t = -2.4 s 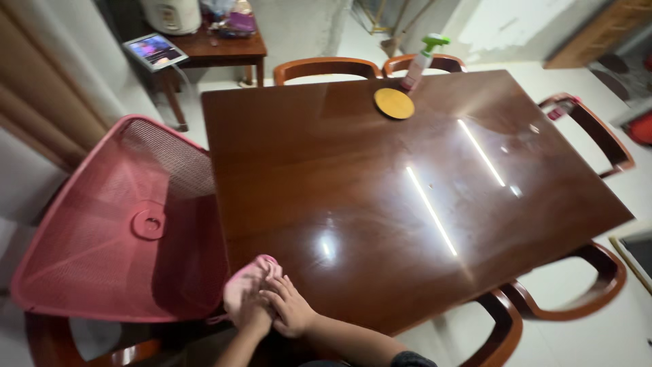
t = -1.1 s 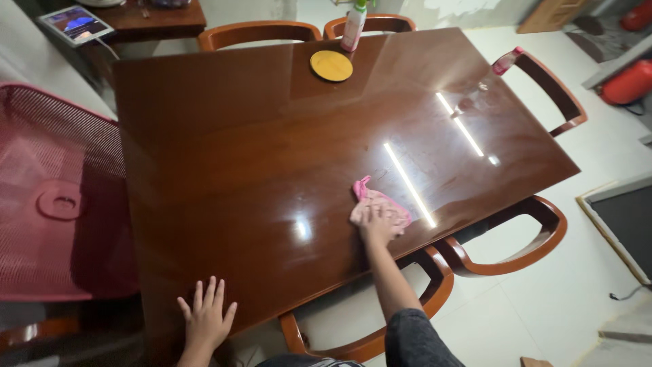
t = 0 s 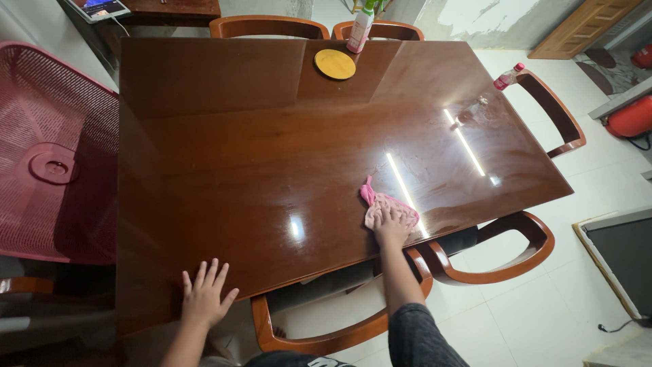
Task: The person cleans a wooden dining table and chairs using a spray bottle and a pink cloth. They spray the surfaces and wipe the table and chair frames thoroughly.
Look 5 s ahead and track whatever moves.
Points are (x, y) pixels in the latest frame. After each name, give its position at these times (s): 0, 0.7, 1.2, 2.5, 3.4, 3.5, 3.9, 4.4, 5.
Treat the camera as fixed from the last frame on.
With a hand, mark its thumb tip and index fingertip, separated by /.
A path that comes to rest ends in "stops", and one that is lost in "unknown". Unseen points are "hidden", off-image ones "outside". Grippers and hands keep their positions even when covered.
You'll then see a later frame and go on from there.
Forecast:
pink cloth: (388, 209) (243, 254) (265, 239) (387, 206) (417, 186) (445, 186) (472, 177) (296, 217) (352, 214)
left hand: (235, 289)/(224, 265) (234, 292)/(220, 264) (246, 282)/(235, 262) (364, 254)/(357, 230) (366, 251)/(354, 225) (367, 252)/(356, 229) (354, 252)/(348, 233) (286, 257)/(265, 246) (302, 262)/(278, 251)
right hand: (375, 215)/(384, 203) (233, 290)/(230, 269) (264, 260)/(262, 244) (383, 229)/(383, 208) (423, 199)/(426, 191) (446, 194)/(454, 185) (451, 178)/(460, 173) (309, 241)/(299, 220) (362, 235)/(359, 215)

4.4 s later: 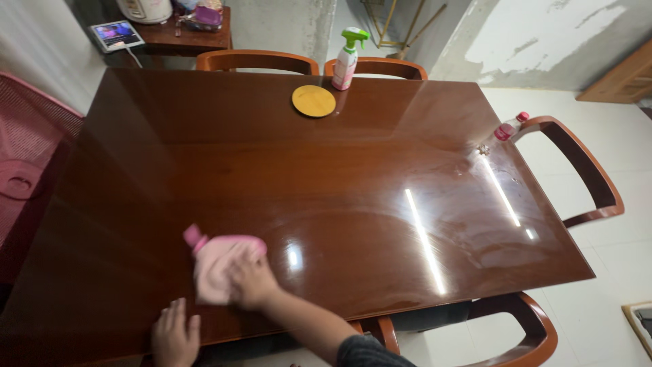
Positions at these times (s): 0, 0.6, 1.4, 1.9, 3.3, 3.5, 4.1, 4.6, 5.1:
pink cloth: (224, 264) (289, 270) (331, 273) (377, 275) (410, 229) (463, 219) (496, 236) (450, 264) (517, 252)
left hand: (198, 311)/(182, 293) (222, 317)/(201, 299) (292, 319)/(296, 292) (370, 316)/(368, 287) (387, 286)/(373, 266) (403, 288)/(391, 267) (414, 292)/(399, 264) (415, 291)/(396, 261) (401, 301)/(388, 275)
right hand: (232, 294)/(228, 268) (294, 296)/(297, 272) (324, 302)/(332, 282) (386, 301)/(386, 279) (413, 248)/(408, 233) (462, 235)/(463, 222) (502, 250)/(489, 242) (449, 277)/(448, 260) (497, 251)/(506, 241)

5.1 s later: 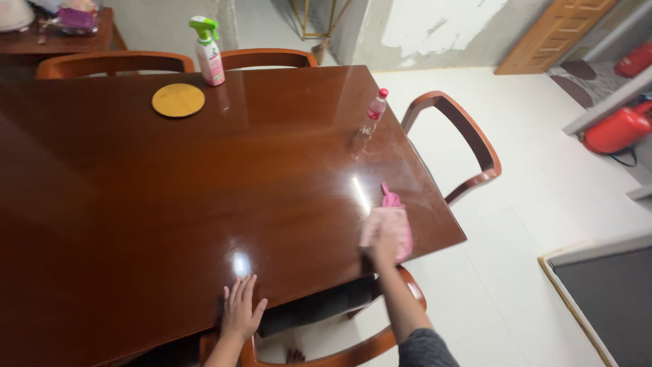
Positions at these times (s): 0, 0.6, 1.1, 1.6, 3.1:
pink cloth: (389, 228) (302, 248) (388, 224) (400, 194) (491, 140)
left hand: (266, 298)/(253, 273) (322, 279)/(305, 247) (415, 245)/(393, 218) (427, 211)/(403, 187) (437, 112)/(426, 102)
right hand: (370, 230)/(381, 218) (376, 310)/(377, 291) (475, 311)/(474, 293) (472, 276)/(466, 259) (499, 139)/(497, 133)

